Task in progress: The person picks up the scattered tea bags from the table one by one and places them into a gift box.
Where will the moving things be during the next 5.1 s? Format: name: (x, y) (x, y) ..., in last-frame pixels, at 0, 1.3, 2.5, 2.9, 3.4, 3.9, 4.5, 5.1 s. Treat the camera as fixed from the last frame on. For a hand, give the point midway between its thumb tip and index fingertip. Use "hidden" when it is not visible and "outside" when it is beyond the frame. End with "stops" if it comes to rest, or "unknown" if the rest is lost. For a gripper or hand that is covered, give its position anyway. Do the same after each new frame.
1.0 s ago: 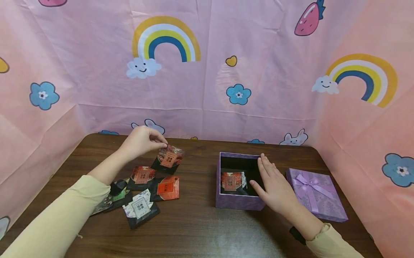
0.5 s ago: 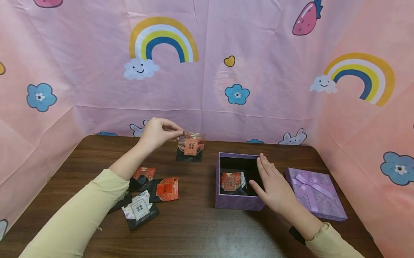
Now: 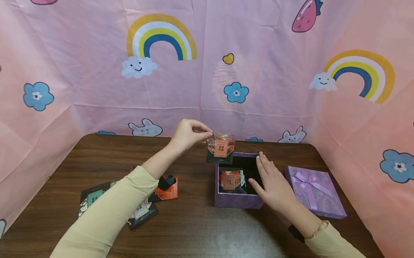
brown and black tea bag: (221, 148) (235, 174) (230, 184) stops
left hand: (205, 134) (225, 159) (208, 156) (185, 156) (170, 165) (168, 174) (167, 182) (168, 186)

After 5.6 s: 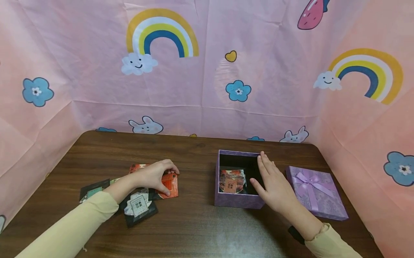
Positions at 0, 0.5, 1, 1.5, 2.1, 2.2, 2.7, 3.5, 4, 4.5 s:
bright orange and black tea bag: (167, 186) (166, 184) (164, 184) (165, 179) (174, 164) (176, 161) (192, 148) (227, 159) (235, 169) (235, 175)
left hand: (169, 184) (170, 176) (166, 169) (164, 163) (163, 149) (164, 146) (175, 135) (213, 144) (224, 155) (226, 160)

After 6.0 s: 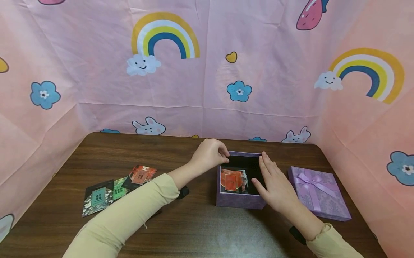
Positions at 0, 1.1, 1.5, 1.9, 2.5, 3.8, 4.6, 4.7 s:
left hand: (222, 159) (170, 147) (152, 150) (142, 153) (141, 163) (142, 174) (144, 170) (144, 168)

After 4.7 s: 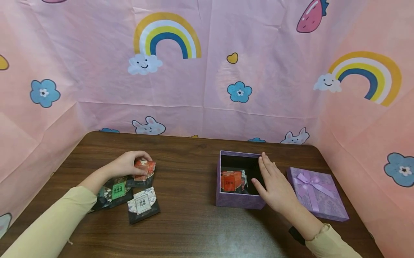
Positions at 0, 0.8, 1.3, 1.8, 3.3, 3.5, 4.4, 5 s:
red-brown and black tea bag: (143, 173) (144, 168) (151, 164) (165, 159) (229, 155) (234, 159) (235, 174) (233, 176)
left hand: (144, 168) (142, 156) (149, 152) (161, 146) (227, 142) (232, 145) (233, 163) (232, 164)

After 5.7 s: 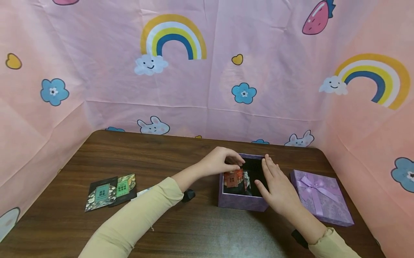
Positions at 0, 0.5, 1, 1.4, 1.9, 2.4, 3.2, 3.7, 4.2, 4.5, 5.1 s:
white and black tea bag: (142, 193) (142, 193) (142, 193) (142, 193) (142, 193) (142, 193) (146, 203) (148, 203) (152, 199) (155, 195) (163, 183)
left hand: (235, 165) (222, 164) (197, 162) (176, 163) (156, 169) (145, 179) (146, 193) (149, 193) (157, 189) (159, 182) (162, 169)

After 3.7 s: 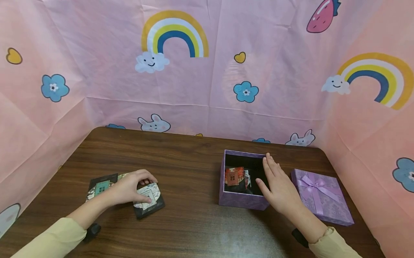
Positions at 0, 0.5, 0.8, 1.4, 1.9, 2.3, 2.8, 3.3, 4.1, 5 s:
white and black tea bag: (149, 201) (153, 196) (156, 192) (165, 181) (177, 171) (200, 161) (229, 159) (238, 166) (238, 176) (238, 179)
left hand: (149, 191) (157, 186) (160, 180) (163, 167) (175, 155) (198, 145) (228, 142) (238, 151) (241, 164) (240, 165)

